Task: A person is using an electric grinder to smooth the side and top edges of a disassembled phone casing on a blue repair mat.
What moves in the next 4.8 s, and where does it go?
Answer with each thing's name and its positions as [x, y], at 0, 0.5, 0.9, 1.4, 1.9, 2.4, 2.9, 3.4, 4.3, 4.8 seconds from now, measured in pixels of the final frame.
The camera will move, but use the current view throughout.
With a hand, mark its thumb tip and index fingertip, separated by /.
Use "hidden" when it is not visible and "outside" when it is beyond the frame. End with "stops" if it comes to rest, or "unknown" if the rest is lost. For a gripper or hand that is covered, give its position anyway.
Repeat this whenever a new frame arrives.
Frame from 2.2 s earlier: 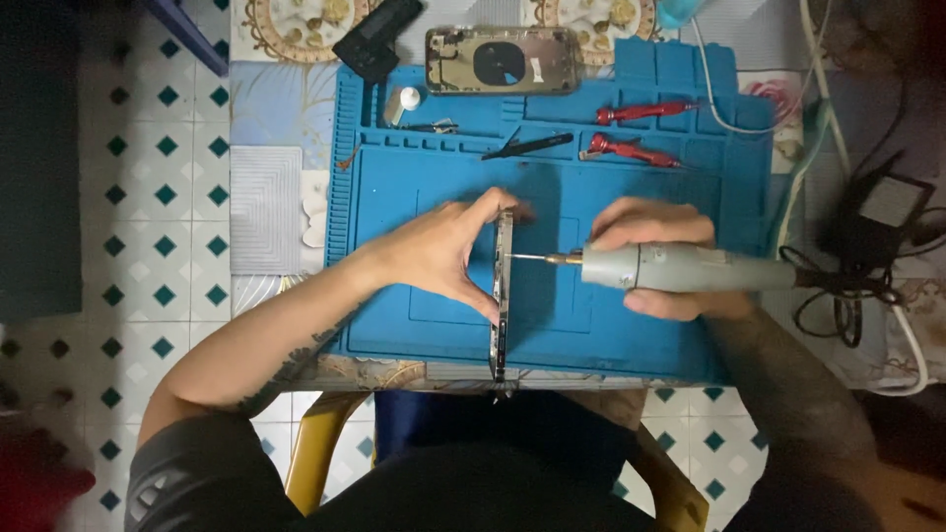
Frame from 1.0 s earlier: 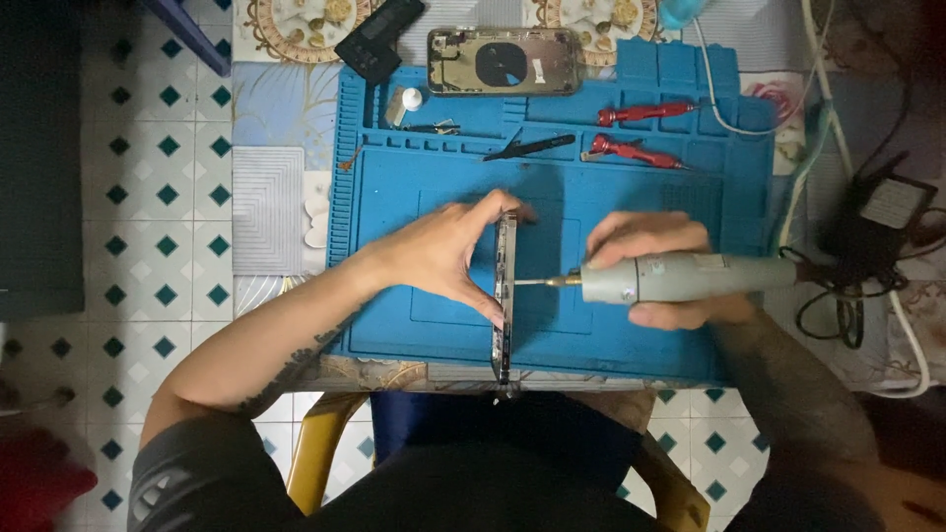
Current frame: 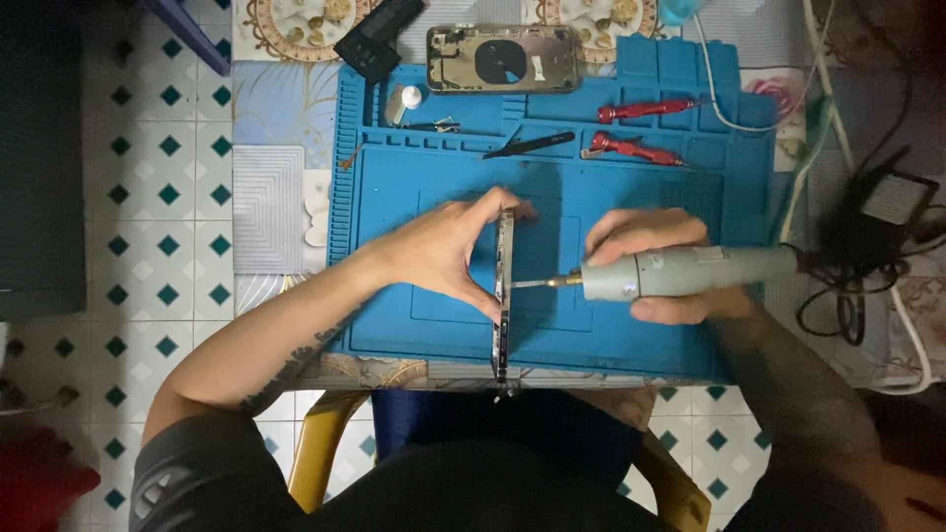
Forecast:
grey electric grinder: [673, 272] [669, 271] [675, 264] [672, 253] stops
right hand: [623, 310]/[608, 247] [622, 307]/[599, 249] [620, 293]/[597, 236] [620, 288]/[594, 230] [624, 284]/[606, 224] [625, 281]/[607, 223] [621, 282]/[604, 223] [622, 282]/[599, 224] stops

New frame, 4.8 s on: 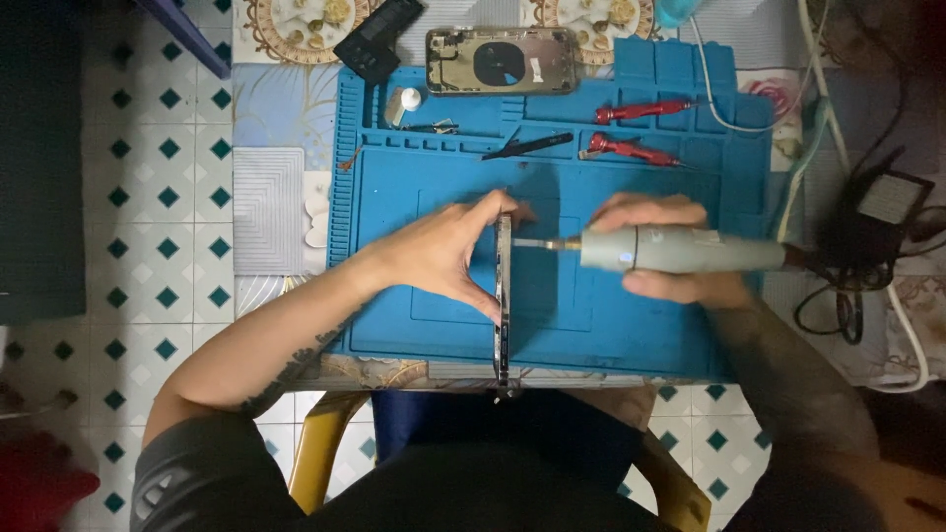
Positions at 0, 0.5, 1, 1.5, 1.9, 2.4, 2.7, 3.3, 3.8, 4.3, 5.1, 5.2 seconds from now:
dark blue phone casing: [503, 299] [504, 300] [521, 267] [568, 287] [570, 289] [521, 292] [524, 289] [528, 278] [529, 281] stops
grey electric grinder: [668, 250] [656, 259] [764, 208] [671, 288] [679, 226] [573, 216] [589, 220] [712, 285] [714, 275] [693, 281] [708, 271] [709, 268]
left hand: [506, 326]/[530, 219] [507, 328]/[529, 216] [507, 261]/[489, 232] [537, 307]/[541, 285] [544, 382]/[575, 255] [522, 386]/[542, 194] [517, 379]/[547, 201] [521, 379]/[556, 205] [521, 373]/[552, 207] [520, 373]/[552, 211] stops
right hand: [619, 287]/[594, 229] [603, 295]/[578, 250] [720, 224]/[728, 156] [634, 285]/[666, 223] [654, 226]/[650, 172] [539, 212]/[559, 147] [575, 227]/[592, 150] [659, 317]/[628, 266] [666, 307]/[631, 262] [647, 317]/[612, 279] [668, 307]/[628, 266] [670, 303]/[628, 263]

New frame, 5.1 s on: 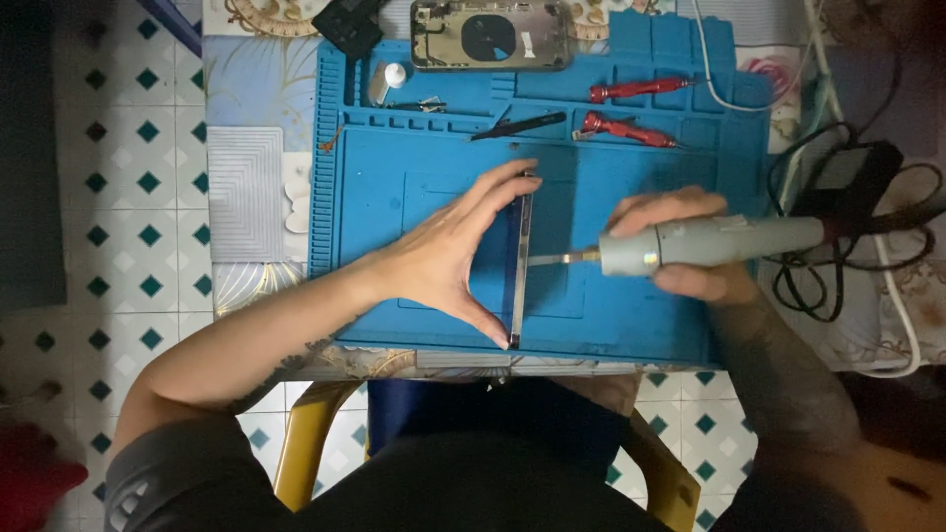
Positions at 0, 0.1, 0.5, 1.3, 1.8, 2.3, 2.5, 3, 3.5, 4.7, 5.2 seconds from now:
grey electric grinder: [695, 242] [696, 240] [700, 234] [693, 242] [701, 239] [700, 237] [699, 237] [699, 237] [700, 244] [686, 261] [686, 258]
right hand: [653, 281]/[614, 239] [656, 276]/[614, 236] [659, 274]/[619, 231] [646, 279]/[608, 239] [659, 269]/[620, 228] [658, 271]/[619, 229] [654, 273]/[616, 228] [656, 275]/[617, 229] [657, 280]/[616, 238] [648, 304]/[600, 272] [650, 302]/[603, 270]

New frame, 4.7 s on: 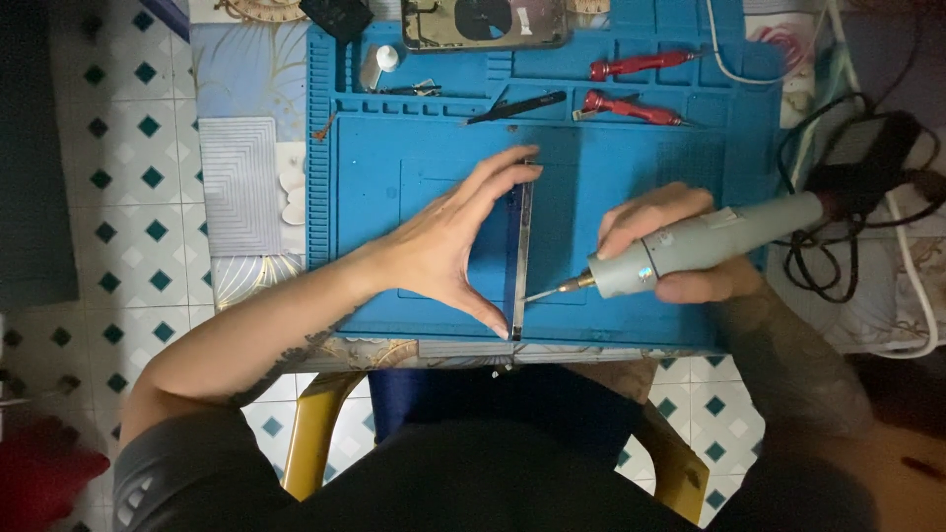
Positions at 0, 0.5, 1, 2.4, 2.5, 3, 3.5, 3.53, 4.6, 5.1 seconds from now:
grey electric grinder: [690, 247] [690, 243] [692, 240] [683, 250] [682, 244] [683, 249] [680, 251] [680, 248] [686, 228] [687, 219]
right hand: [650, 292]/[600, 259] [652, 290]/[603, 257] [657, 287]/[604, 254] [651, 296]/[597, 269] [649, 294]/[597, 266] [651, 298]/[596, 268] [649, 300]/[596, 270] [646, 295]/[594, 263] [655, 274]/[603, 249] [657, 263]/[606, 234]

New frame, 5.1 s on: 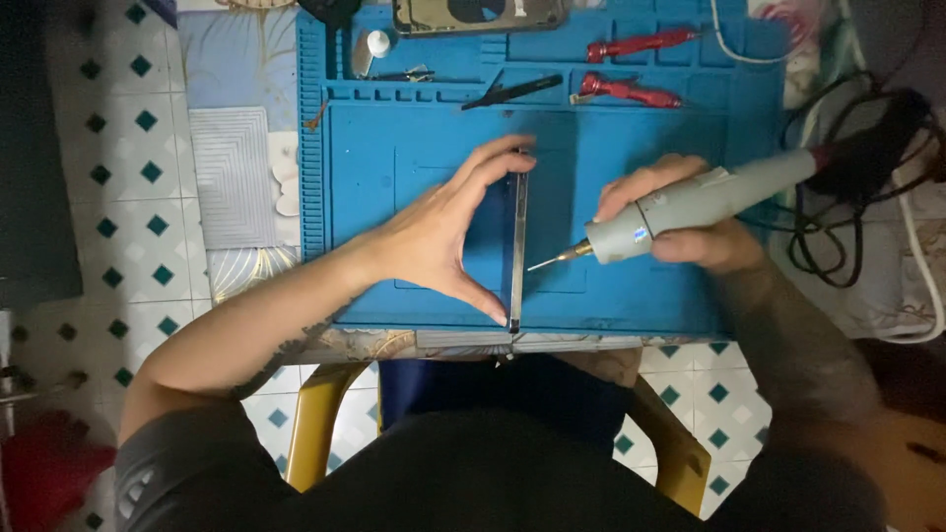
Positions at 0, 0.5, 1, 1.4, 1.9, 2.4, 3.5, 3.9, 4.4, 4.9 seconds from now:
grey electric grinder: [684, 205] [680, 215] [679, 206] [687, 205] [683, 191] [687, 188] [698, 189] [689, 182] [691, 179] [688, 187]
right hand: [654, 250]/[602, 222] [652, 260]/[597, 237] [652, 253]/[601, 230] [653, 250]/[598, 227] [648, 231]/[602, 199] [652, 222]/[605, 189] [650, 227]/[606, 195] [651, 215]/[609, 180] [653, 209]/[613, 173] [651, 214]/[606, 181]

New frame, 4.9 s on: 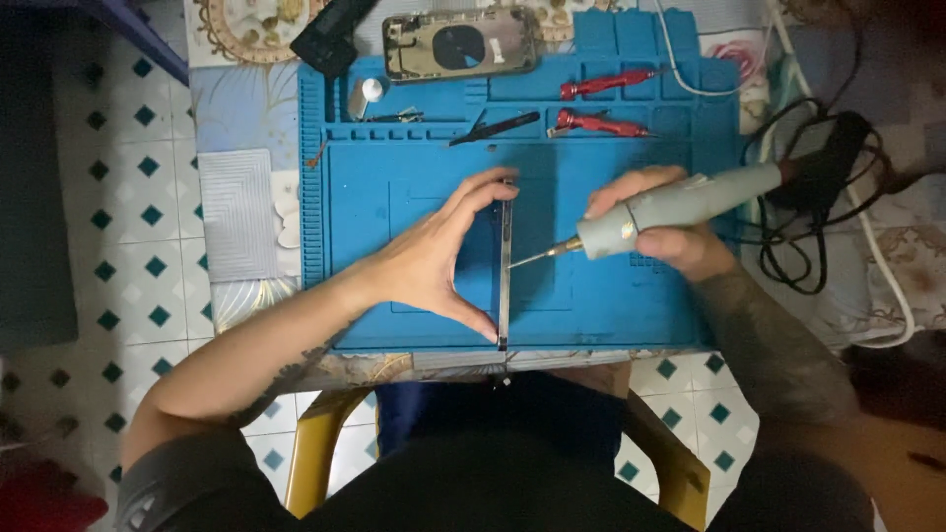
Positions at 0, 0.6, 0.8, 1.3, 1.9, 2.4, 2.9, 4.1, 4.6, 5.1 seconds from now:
left hand: [494, 343]/[518, 190] [497, 342]/[518, 188] [496, 342]/[520, 190] [498, 338]/[516, 192] [510, 312]/[511, 195] [510, 305]/[509, 196] stops

